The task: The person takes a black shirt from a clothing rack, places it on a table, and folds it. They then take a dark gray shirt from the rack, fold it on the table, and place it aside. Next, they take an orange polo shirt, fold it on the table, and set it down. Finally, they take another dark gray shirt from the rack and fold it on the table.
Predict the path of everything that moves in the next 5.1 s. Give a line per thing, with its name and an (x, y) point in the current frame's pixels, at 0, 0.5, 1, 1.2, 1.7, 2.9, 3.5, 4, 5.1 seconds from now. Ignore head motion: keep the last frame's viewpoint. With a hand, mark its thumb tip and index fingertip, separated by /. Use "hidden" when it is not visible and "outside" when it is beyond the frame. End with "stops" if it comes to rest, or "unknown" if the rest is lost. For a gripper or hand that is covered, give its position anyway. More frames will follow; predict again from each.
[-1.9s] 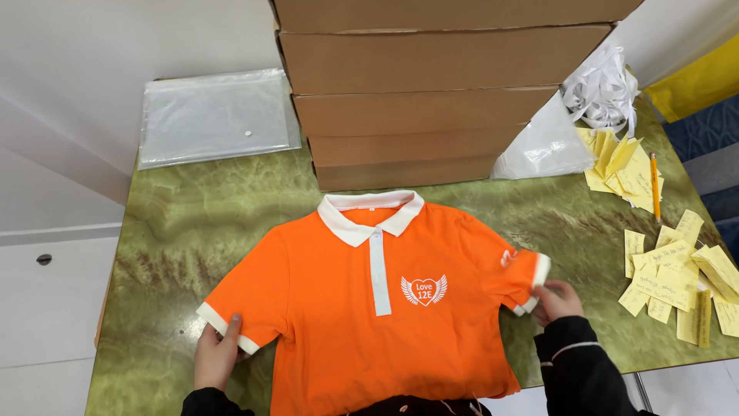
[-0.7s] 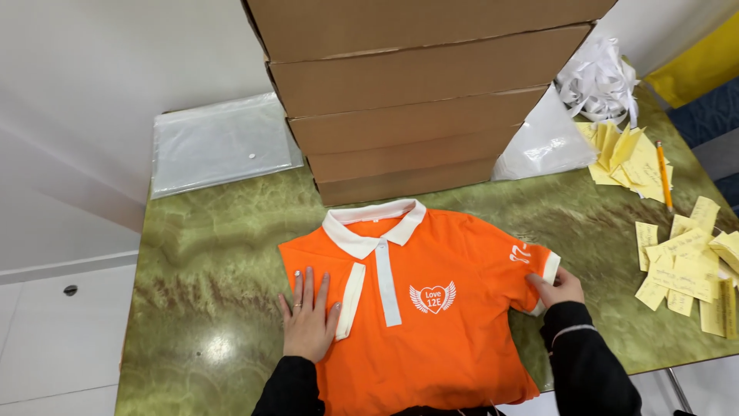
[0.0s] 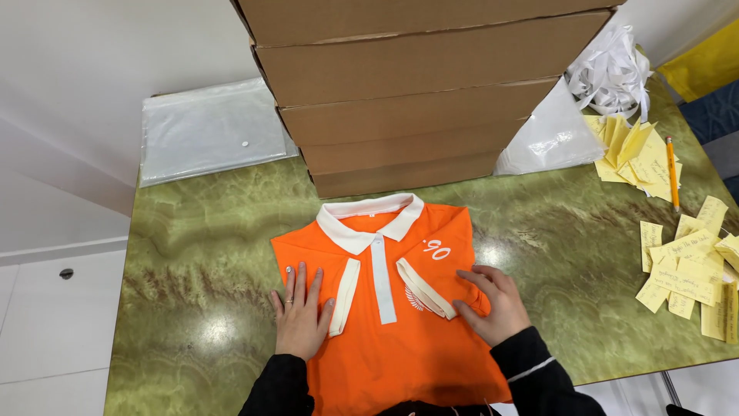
orange polo shirt: (390, 318) (393, 310) (392, 301) (392, 314) (393, 340) (396, 366) (399, 373) (391, 380) (386, 350)
left hand: (331, 300)/(320, 270) (303, 276)/(274, 263) (296, 249)/(286, 241) (275, 284)/(278, 280) (311, 310)/(300, 285) (290, 351)/(295, 343) (313, 383)/(305, 354) (313, 404)/(295, 387) (310, 356)/(298, 328)
right hand: (454, 305)/(456, 275) (464, 257)/(464, 240) (465, 219)/(467, 205) (493, 249)/(490, 247) (459, 282)/(448, 257) (478, 318)/(470, 311) (471, 340)/(474, 310) (473, 357)/(486, 338) (462, 310)/(456, 286)

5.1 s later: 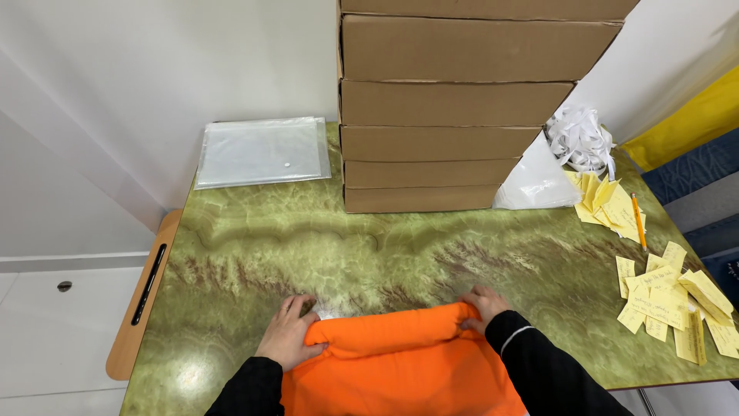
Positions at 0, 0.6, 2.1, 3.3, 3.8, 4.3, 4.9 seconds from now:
orange polo shirt: (395, 352) (396, 351) (452, 317) (315, 247) (327, 130) (327, 133) (317, 130)
left hand: (327, 347)/(317, 321) (326, 351)/(316, 315) (477, 312)/(468, 300) (316, 240)/(301, 227) (328, 112)/(321, 115) (337, 120)/(339, 109) (334, 214)/(343, 207)
right hand: (464, 324)/(458, 302) (466, 334)/(464, 296) (439, 337)/(422, 338) (325, 235)/(326, 231) unknown

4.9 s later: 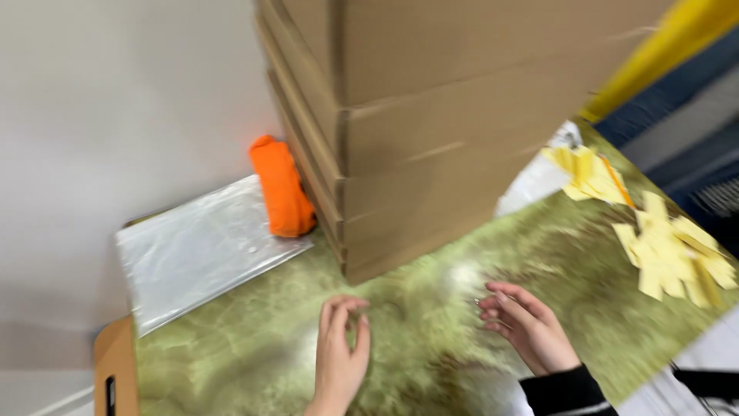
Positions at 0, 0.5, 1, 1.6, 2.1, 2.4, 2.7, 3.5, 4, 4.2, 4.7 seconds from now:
left hand: (361, 320)/(368, 307) (597, 298)/(602, 289) outside outside unknown
right hand: (502, 301)/(489, 289) (725, 351)/(707, 330) outside outside outside unknown

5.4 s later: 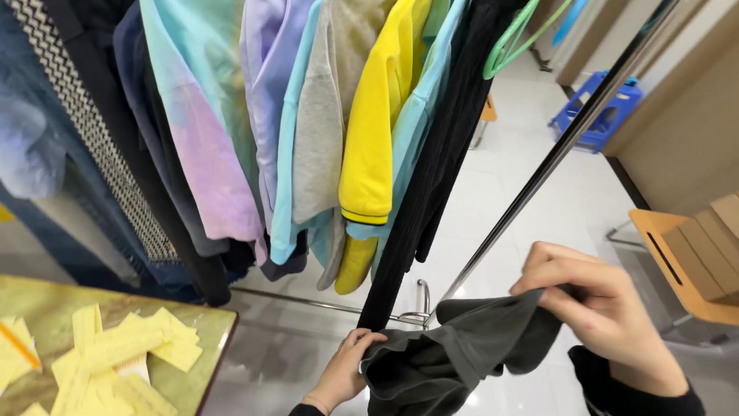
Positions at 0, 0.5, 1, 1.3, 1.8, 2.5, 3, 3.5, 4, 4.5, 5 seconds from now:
dark gray printed T-shirt: (456, 352) (443, 354) outside outside hidden outside outside outside outside outside outside
left hand: (370, 372)/(385, 340) outside outside unknown
right hand: (531, 290)/(514, 296) (500, 259)/(496, 259) (354, 325)/(310, 339) outside outside outside outside outside outside outside outside

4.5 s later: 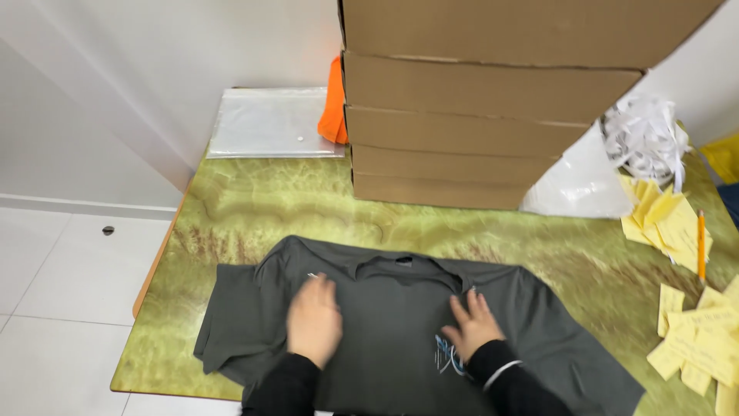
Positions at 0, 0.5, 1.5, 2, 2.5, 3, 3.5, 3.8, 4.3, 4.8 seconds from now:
dark gray printed T-shirt: (393, 341) (404, 316) (378, 327) (403, 326) (407, 323) (415, 321) (395, 318) (402, 323) (392, 305) (389, 307)
left hand: (328, 307)/(327, 279) (360, 252)/(357, 227) (217, 323)/(218, 303) (339, 328)/(346, 311) (332, 280)/(328, 247) (332, 279)/(327, 246) (329, 282)/(324, 248) (312, 265)/(272, 238) (293, 247)/(281, 239) (237, 284)/(269, 283)
right hand: (450, 324)/(458, 295) (437, 263)/(450, 236) (437, 259)/(455, 238) (436, 259)/(453, 236) (572, 354)/(641, 360) (620, 378)/(632, 387) (457, 356)/(465, 339) (519, 294)/(543, 294) (521, 261)/(524, 256) (547, 308)/(530, 302)

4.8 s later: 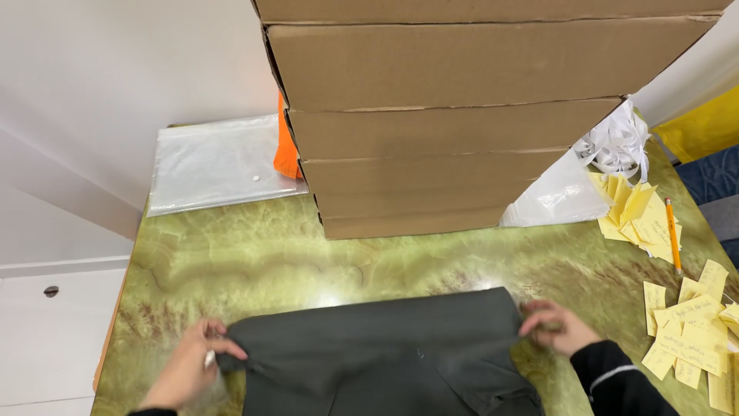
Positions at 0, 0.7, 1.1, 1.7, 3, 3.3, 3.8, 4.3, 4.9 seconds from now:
dark gray printed T-shirt: (381, 358) (382, 390) (384, 403) outside (383, 407) (386, 413) outside outside outside
left hand: (205, 365)/(243, 356) (238, 370)/(252, 364) (268, 378)/(263, 351) (268, 408)/(259, 381) (272, 407)/(252, 390) (272, 401)/(265, 365) outside outside outside
right hand: (541, 327)/(523, 323) (513, 328)/(501, 327) (487, 342)/(485, 319) (494, 376)/(491, 348) (486, 374)/(492, 343) (484, 375)/(485, 338) (504, 410)/(511, 405) (492, 402)/(494, 376) (495, 397)/(505, 382)

